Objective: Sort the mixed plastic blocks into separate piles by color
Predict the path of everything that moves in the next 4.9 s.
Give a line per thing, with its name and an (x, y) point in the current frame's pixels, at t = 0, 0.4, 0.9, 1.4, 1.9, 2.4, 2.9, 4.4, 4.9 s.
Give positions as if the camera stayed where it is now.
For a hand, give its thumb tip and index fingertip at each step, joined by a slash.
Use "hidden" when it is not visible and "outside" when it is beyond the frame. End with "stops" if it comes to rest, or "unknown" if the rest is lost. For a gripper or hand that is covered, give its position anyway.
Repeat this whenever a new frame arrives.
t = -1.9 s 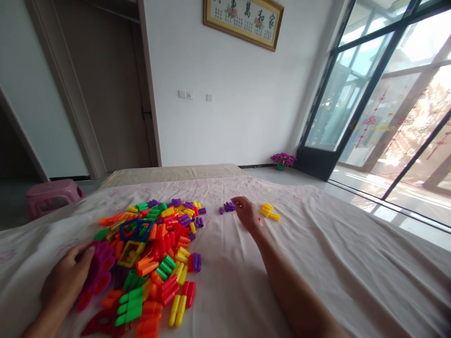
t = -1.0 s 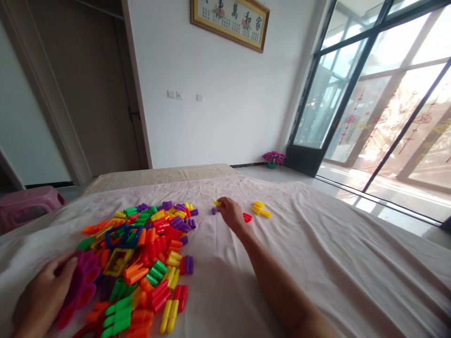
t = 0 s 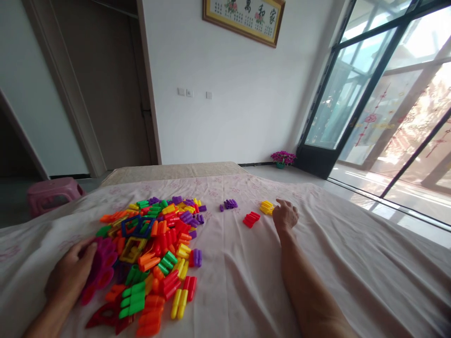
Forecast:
purple block: (195, 258) (195, 258) (213, 216) (240, 204) (238, 204) hidden hidden hidden hidden
purple block: (202, 208) (202, 208) (202, 208) (202, 208) (202, 208) (223, 198) (226, 204) hidden hidden
right hand: (278, 206)/(275, 199) (205, 249)/(196, 241) (214, 218)/(213, 216) (245, 203)/(242, 202) (211, 207)/(206, 200) (221, 201)/(224, 196) (231, 201)/(229, 196) (220, 210)/(214, 205) (190, 219)/(188, 209)

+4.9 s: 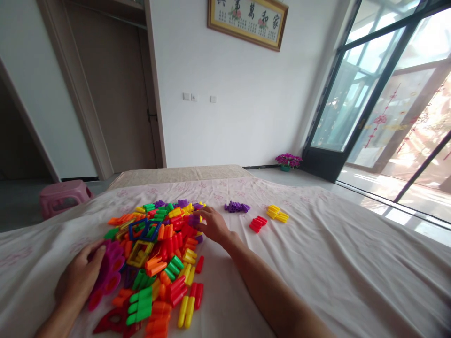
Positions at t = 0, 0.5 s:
purple block: (197, 221) (237, 199)
right hand: (196, 223)/(193, 213) (239, 203)/(240, 197)

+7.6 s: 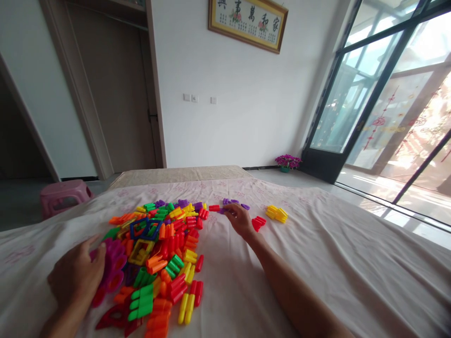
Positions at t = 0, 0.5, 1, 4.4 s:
small purple block: (223, 211) (191, 240) (240, 205) hidden
red block: (214, 208) (181, 243) (178, 240) hidden
single red peg block: (199, 263) (199, 263) (199, 263) (240, 225)
left hand: (104, 240)/(98, 236) (178, 250)/(183, 234) (176, 246)/(181, 236) unknown
right hand: (225, 212)/(224, 209) (195, 241)/(192, 240) (240, 204)/(238, 201) (240, 229)/(236, 230)

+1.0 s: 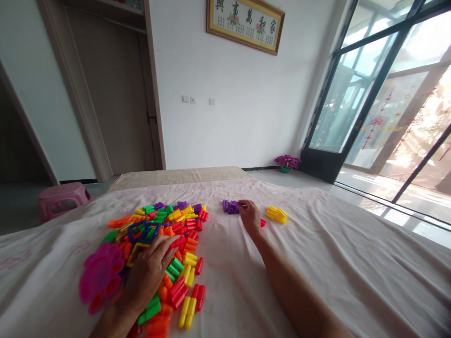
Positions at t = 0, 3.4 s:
single red peg block: (199, 266) (239, 227)
right hand: (239, 205)/(238, 202) (240, 231)/(235, 232)

